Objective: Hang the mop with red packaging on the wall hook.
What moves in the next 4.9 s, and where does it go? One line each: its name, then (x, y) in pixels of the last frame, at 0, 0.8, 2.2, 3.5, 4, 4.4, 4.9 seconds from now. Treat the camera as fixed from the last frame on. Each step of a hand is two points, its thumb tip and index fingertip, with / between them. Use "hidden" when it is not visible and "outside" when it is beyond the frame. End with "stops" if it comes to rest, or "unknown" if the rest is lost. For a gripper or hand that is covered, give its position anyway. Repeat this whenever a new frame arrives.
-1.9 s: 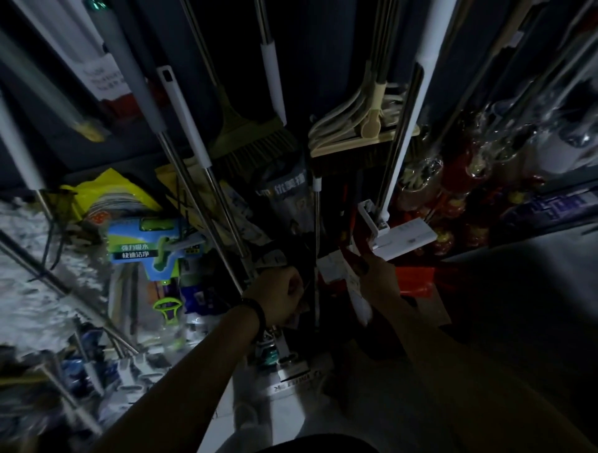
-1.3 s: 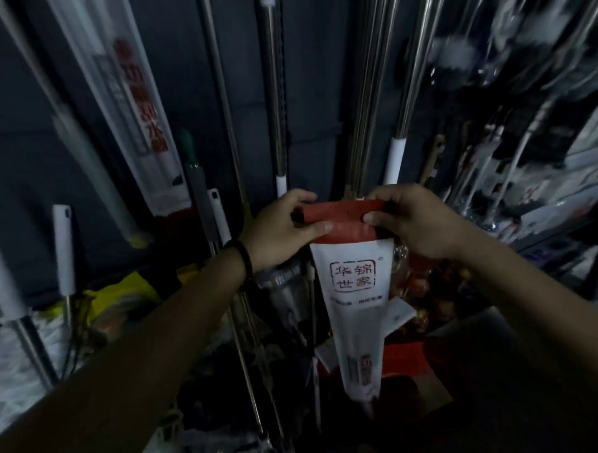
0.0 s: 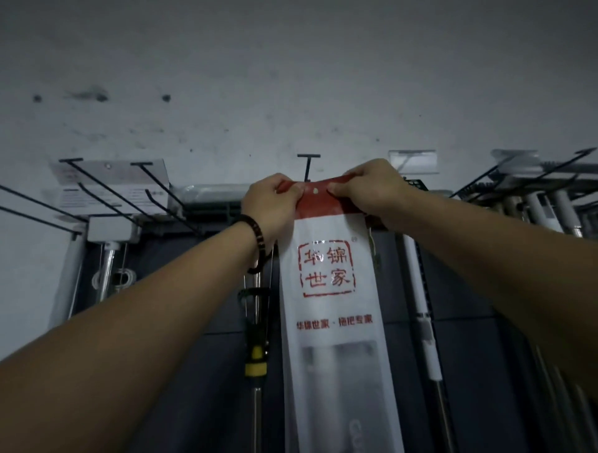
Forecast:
mop in red and white packaging: (336, 327) (317, 331) outside stops
left hand: (302, 180)/(303, 191) (298, 196)/(297, 205) outside outside outside outside (322, 263)/(323, 270)
right hand: (327, 184)/(331, 188) (312, 199)/(319, 203) unknown

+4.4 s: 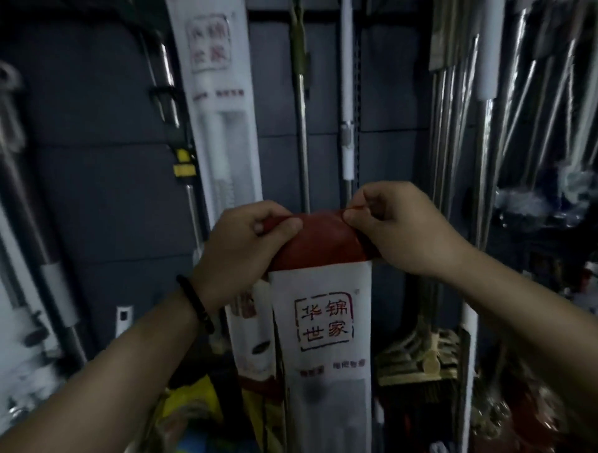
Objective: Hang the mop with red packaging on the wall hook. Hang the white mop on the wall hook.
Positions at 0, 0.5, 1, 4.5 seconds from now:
mop in red and white packaging: (324, 360) (244, 206) (241, 138) (254, 363)
left hand: (297, 219)/(302, 225) outside/(188, 14) outside outside
right hand: (346, 209)/(352, 227) (228, 1)/(248, 23) outside outside

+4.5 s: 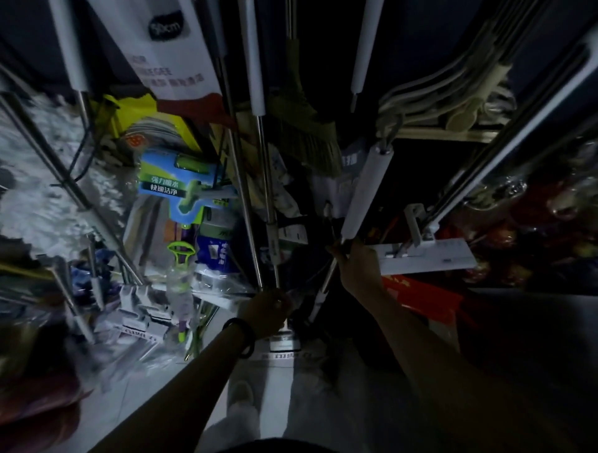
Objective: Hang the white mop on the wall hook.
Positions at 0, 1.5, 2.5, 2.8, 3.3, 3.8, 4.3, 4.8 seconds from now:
white mop with black-banded head: (343, 241) (385, 360) (237, 282) (215, 196) hidden hidden hidden hidden
left hand: (287, 306)/(285, 306) (271, 386)/(278, 392) (132, 305)/(155, 288) outside unknown
right hand: (333, 245)/(340, 250) outside (225, 376)/(212, 366) (148, 349)/(145, 320) unknown

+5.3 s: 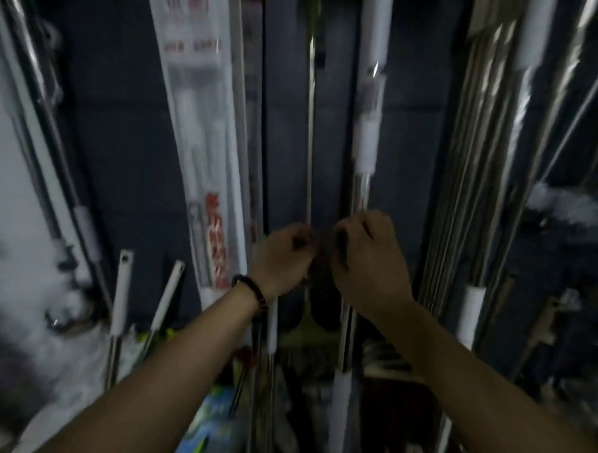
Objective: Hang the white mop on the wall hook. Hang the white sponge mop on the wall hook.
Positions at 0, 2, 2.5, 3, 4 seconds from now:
white sponge mop: (272, 364) (267, 440) outside outside outside
gray and green sponge mop: (254, 392) (232, 424) outside outside outside
left hand: (319, 241)/(322, 253) outside/(253, 426) outside outside outside
right hand: (341, 245)/(343, 233) (266, 440)/(272, 434) outside outside outside

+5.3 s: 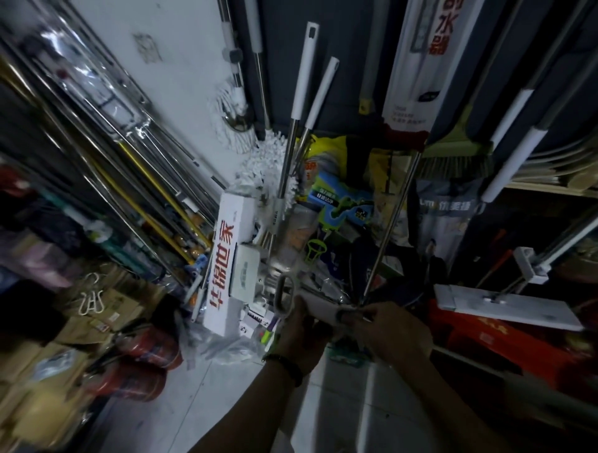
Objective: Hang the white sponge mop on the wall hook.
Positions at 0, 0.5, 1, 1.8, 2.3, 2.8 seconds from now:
white sponge mop: (313, 304) (300, 224) (304, 105) outside outside outside
left hand: (299, 299)/(319, 305) (272, 207)/(285, 207) (251, 46)/(245, 11) unknown
right hand: (339, 310)/(351, 315) (312, 238)/(309, 241) (270, 109)/(267, 98) outside outside outside

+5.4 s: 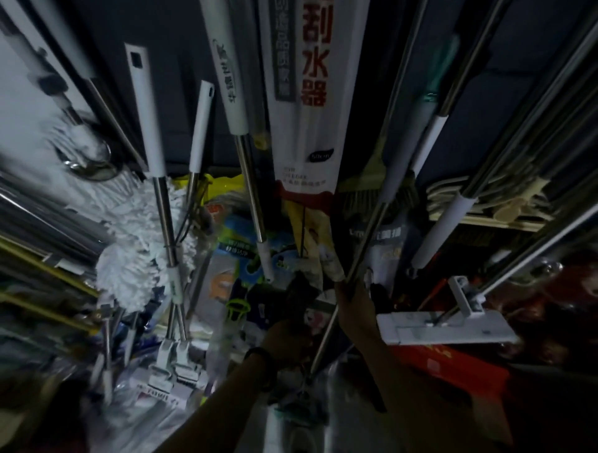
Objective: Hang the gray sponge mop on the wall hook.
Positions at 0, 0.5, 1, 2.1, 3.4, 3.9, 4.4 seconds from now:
gray and green sponge mop: (358, 262) (336, 351) outside outside outside hidden hidden

